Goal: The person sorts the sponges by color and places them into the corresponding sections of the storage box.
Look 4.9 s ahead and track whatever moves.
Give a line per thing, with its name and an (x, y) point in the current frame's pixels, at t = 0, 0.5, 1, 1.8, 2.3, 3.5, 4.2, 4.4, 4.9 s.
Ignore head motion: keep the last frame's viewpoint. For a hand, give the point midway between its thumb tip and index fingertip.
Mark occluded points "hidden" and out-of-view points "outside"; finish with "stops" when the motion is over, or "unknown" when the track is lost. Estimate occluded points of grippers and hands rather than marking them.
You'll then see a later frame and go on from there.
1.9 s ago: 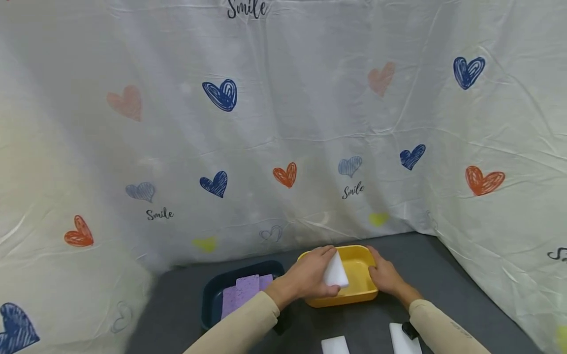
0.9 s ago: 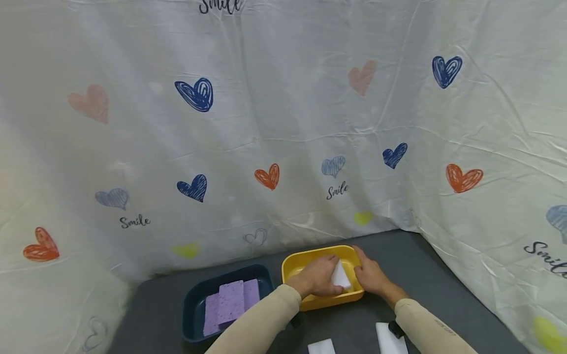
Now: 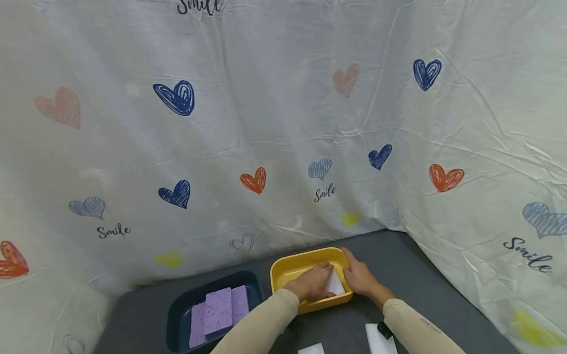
white sponge: (312, 350) (312, 350) (312, 350) (312, 350) (312, 350) (312, 350) outside outside outside
left hand: (317, 276) (311, 270) (302, 265) (293, 274) (297, 296) outside stops

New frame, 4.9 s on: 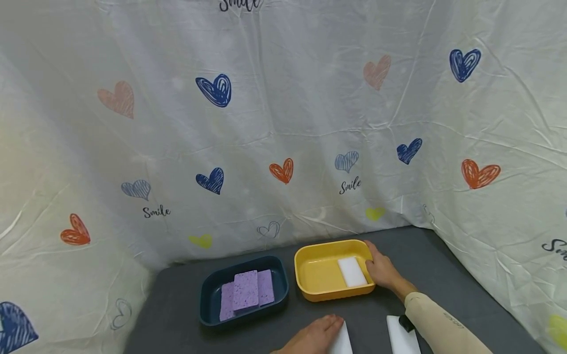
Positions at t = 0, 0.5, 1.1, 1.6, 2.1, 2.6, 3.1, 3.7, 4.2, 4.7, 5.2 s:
white sponge: (341, 340) (334, 298) (331, 269) (332, 267) (332, 270) stops
left hand: (327, 337) (320, 291) (315, 262) (316, 262) (317, 265) (315, 269) (315, 267) (323, 258) (337, 265) (354, 288) (364, 310)

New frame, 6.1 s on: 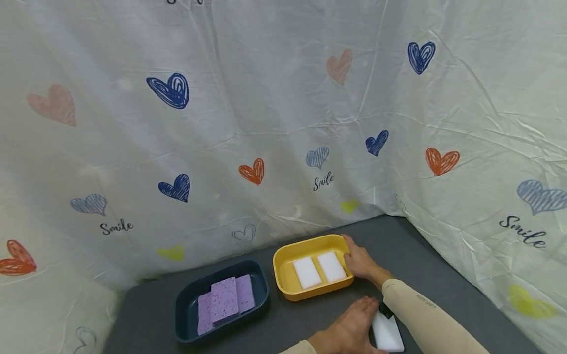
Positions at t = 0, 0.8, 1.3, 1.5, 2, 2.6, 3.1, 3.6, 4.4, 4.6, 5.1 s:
white sponge: (387, 331) (388, 331) (388, 331) (387, 331) (383, 332) (373, 328) (362, 317) (348, 297) (330, 271) (327, 269) (320, 264)
left hand: (363, 320) (365, 321) (367, 320) (367, 320) (362, 322) (353, 319) (343, 309) (329, 292) (311, 269) (309, 266) (303, 260)

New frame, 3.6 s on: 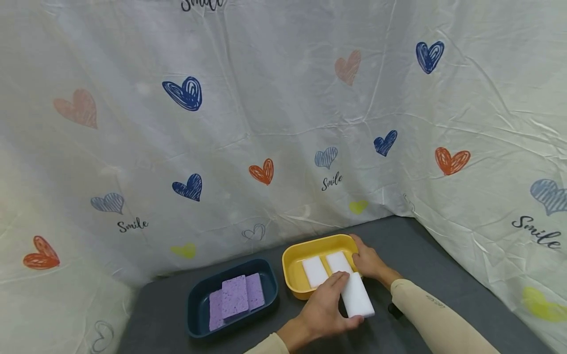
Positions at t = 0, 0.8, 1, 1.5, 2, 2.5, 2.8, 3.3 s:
white sponge: (357, 296) (339, 270) (335, 267) (329, 263) (328, 262) (329, 264) stops
left hand: (338, 291) (320, 267) (318, 265) (312, 259) (311, 258) (313, 259) (314, 262) (315, 263)

